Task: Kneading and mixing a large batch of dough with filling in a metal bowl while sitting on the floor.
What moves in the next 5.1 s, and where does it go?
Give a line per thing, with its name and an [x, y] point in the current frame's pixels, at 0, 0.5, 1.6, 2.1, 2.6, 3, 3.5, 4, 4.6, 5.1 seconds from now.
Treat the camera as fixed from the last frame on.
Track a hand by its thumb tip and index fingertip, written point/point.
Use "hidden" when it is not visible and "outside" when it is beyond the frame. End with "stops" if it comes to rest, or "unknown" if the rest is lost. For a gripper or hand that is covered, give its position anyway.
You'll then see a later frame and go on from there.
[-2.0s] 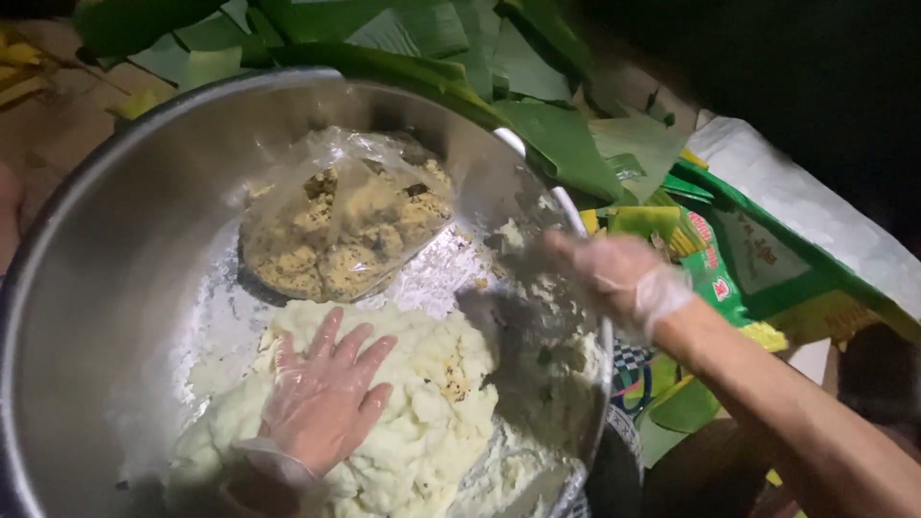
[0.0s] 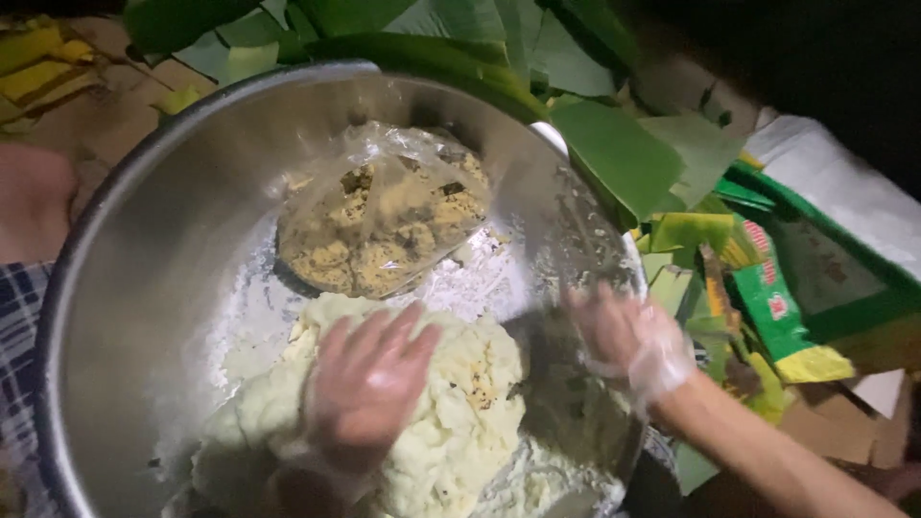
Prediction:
pale green dough mass: [381, 410] [366, 423] stops
grey rice paddle: [554, 309] [502, 247] [547, 210] [552, 247] [571, 367] [575, 221] [571, 324] [564, 379] [563, 289] [583, 348]
left hand: [414, 368]/[427, 328] [332, 222]/[332, 233] [182, 340]/[184, 320] [191, 338]/[188, 318] [200, 344]/[198, 320] [202, 338]/[197, 316] [211, 348]/[206, 329] [216, 350]/[211, 329] [226, 357]/[220, 336] [228, 359]/[220, 331]
right hand: [616, 309]/[580, 280] [534, 271]/[529, 263] [591, 218]/[611, 216] [598, 252]/[610, 250] [620, 347]/[629, 343] [627, 229]/[646, 232] [622, 329]/[629, 330] [618, 386]/[629, 395] [602, 282]/[624, 314] [629, 354]/[650, 369]

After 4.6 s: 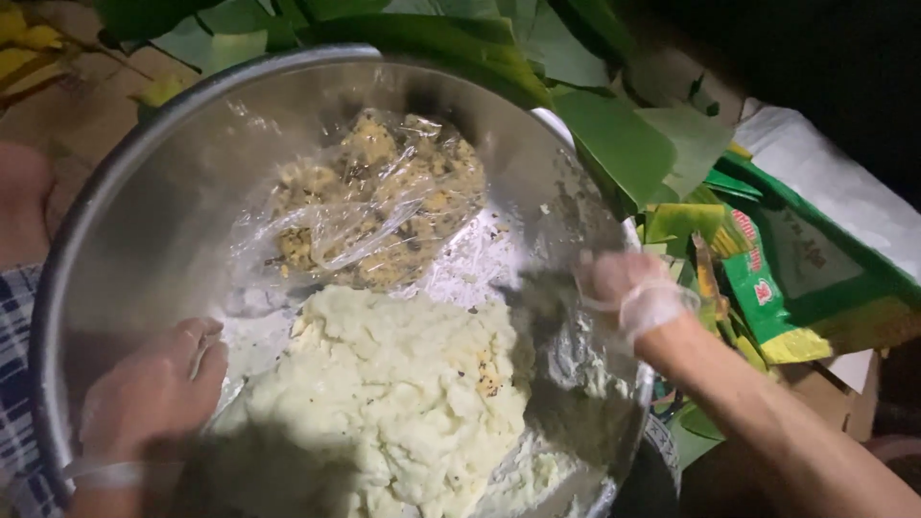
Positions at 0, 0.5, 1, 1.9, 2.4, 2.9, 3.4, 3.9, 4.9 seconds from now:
grey rice paddle: [554, 281] [572, 338] [576, 357] [619, 421] [610, 434] [585, 431] [605, 425] [558, 427] [526, 283]
left hand: [213, 358]/[203, 335] [215, 359]/[204, 331] [208, 367]/[199, 341] [509, 375]/[518, 360] [711, 297]/[798, 250] [583, 439]/[589, 430] [701, 466]/[692, 334] [508, 363]/[520, 338] [367, 378]/[368, 330]
right hand: [592, 273]/[612, 305] [616, 343]/[635, 356] [638, 387]/[647, 366] [650, 486]/[629, 490] [634, 497]/[630, 515] [602, 486]/[590, 495] [616, 482]/[597, 481] [599, 509]/[570, 455] [575, 283]/[588, 300]

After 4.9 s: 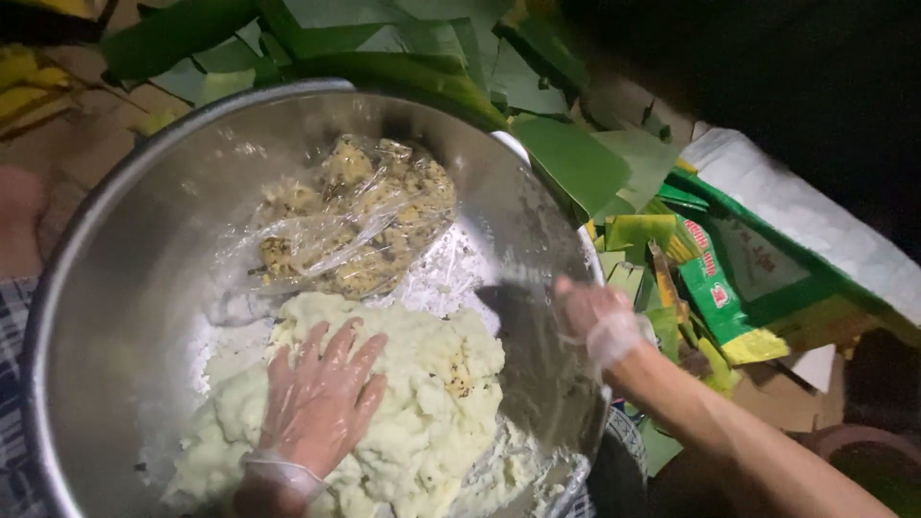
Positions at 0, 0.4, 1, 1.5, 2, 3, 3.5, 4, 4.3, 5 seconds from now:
pale green dough mass: [360, 407] [360, 407] [360, 407] [360, 407] [360, 407] [360, 407] [365, 420] [354, 433] [367, 430] [360, 436]
grey rice paddle: [525, 291] [565, 304] [547, 274] [511, 480] [512, 462] [452, 452] [575, 384] [548, 368] [583, 369] [582, 356]
left hand: [381, 379]/[381, 335] [355, 363]/[378, 333] [356, 368]/[360, 329] [360, 367]/[367, 325] [359, 369]/[364, 326] [442, 427]/[437, 437] [310, 427]/[305, 335] [339, 437]/[361, 415] [324, 399]/[318, 359] [411, 492]/[422, 436]
right hand: [570, 289]/[583, 304] [623, 326]/[638, 345] [597, 307]/[612, 299] [583, 492]/[575, 473] [561, 471]/[559, 479] outside/[440, 514] [564, 464]/[549, 444] [523, 436]/[527, 415] [551, 435]/[557, 408] [551, 416]/[569, 389]

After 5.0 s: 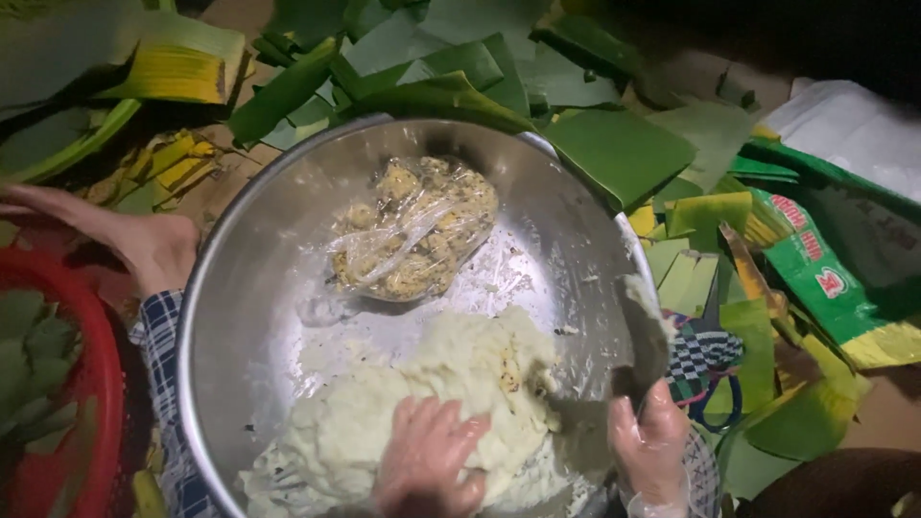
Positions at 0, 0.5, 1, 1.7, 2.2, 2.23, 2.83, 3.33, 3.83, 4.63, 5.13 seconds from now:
pale green dough mass: [424, 417] [426, 409] [426, 403] [420, 398] [414, 404] [412, 407] [418, 416] [485, 372] [478, 408] [501, 385] [493, 402]
grey rice paddle: [648, 338] [635, 340] [641, 351] [727, 351] [696, 340] [691, 342] [678, 330] [688, 341] [664, 328] [664, 322] [688, 321]
left hand: [473, 470]/[483, 420] [466, 338]/[443, 310] [507, 432]/[513, 360] [523, 393]/[538, 343] [524, 369]/[529, 351] [516, 380]/[527, 364] [334, 394]/[320, 351] [463, 415]/[491, 427] [543, 464]/[526, 395] [526, 379]/[549, 361] [412, 367]/[417, 337]
right hand: [621, 403]/[636, 373] [616, 408]/[635, 366] [616, 407]/[630, 369] [646, 397]/[652, 380] [650, 398]/[643, 378] [645, 399]/[641, 378] [638, 397]/[642, 371] [644, 406]/[645, 384] [632, 394]/[632, 362] [631, 391]/[635, 355] [644, 390]/[648, 358]

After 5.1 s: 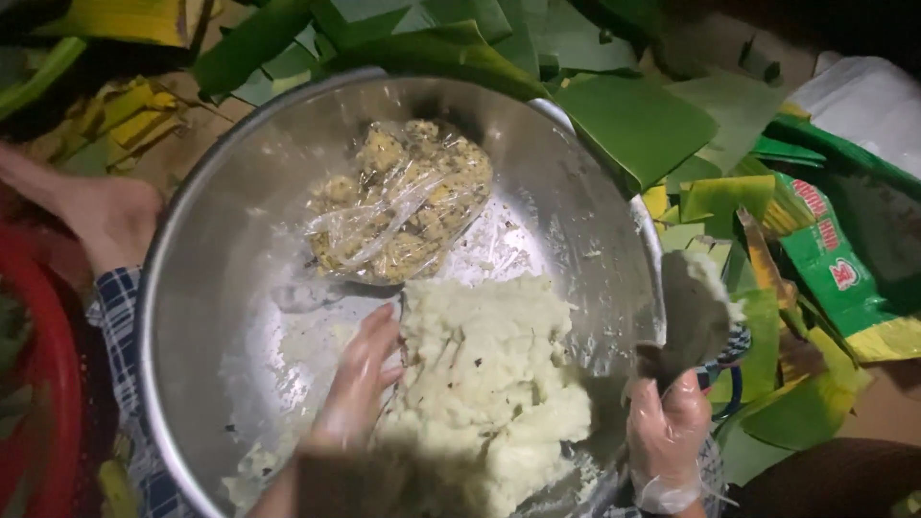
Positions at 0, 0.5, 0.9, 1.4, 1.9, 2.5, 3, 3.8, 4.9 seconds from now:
pale green dough mass: [482, 391] [500, 390] [486, 376] [501, 387] [488, 375] [476, 384] [492, 394] [486, 387] [491, 361]
grey rice paddle: [694, 314] [667, 308] [632, 304] [658, 290] [651, 285] [639, 292] [645, 292] [632, 280] [627, 255]
left hand: [396, 351]/[402, 319] [520, 451]/[533, 430] [510, 354]/[538, 310] [455, 437]/[467, 370] [502, 282]/[510, 269] [446, 320]/[415, 287] [492, 379]/[522, 368] [517, 306]/[525, 282] [560, 347]/[576, 317]
right hand: [641, 383]/[649, 351] [632, 375]/[637, 340] [617, 372]/[629, 332] [634, 367]/[646, 321] [630, 361]/[641, 315] [623, 363]/[632, 319] [627, 361]/[636, 319] [624, 352]/[626, 329] [628, 325]/[628, 304]

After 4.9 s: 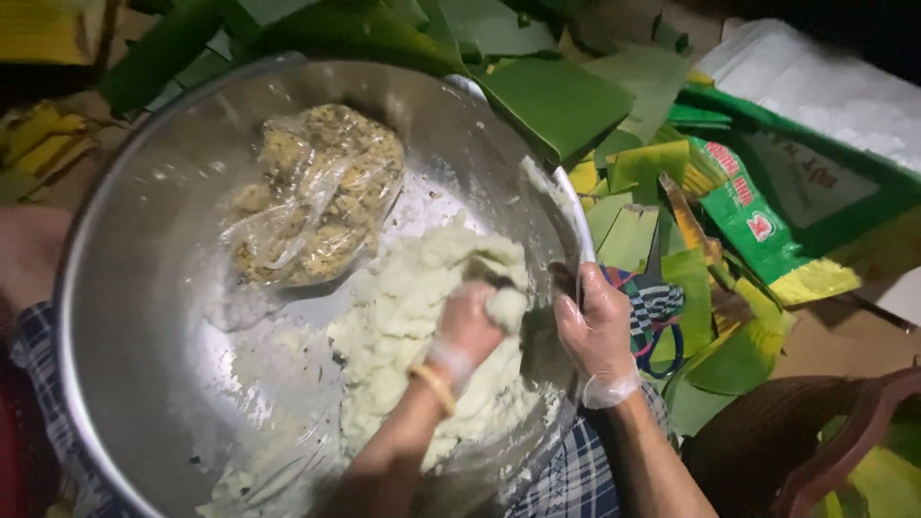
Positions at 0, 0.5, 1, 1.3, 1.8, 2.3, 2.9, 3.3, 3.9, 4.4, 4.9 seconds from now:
pale green dough mass: [432, 345] [426, 343] [430, 342] [407, 356] [369, 370] [369, 370] [406, 364] [416, 368] [437, 353] [463, 344] [422, 339]
grey rice paddle: [554, 223] [564, 219] [551, 220] [534, 206] [477, 163] [400, 144] stops
left hand: [502, 322]/[515, 291] [410, 450]/[438, 419] [500, 336]/[518, 310] [410, 472]/[429, 393] [296, 346]/[304, 324] [304, 349]/[311, 333] [305, 353]/[311, 338] [315, 356]/[327, 339] [372, 401]/[373, 401] [382, 395]/[380, 393] [358, 404]/[356, 401]
right hand: [558, 292]/[556, 272] [565, 301]/[563, 259] [565, 296]/[563, 263] [562, 289]/[568, 238] [516, 138]/[532, 130] [369, 312]/[349, 304] [367, 380]/[343, 317] [427, 443]/[449, 448] [504, 356]/[473, 302] [390, 506]/[426, 428] unknown

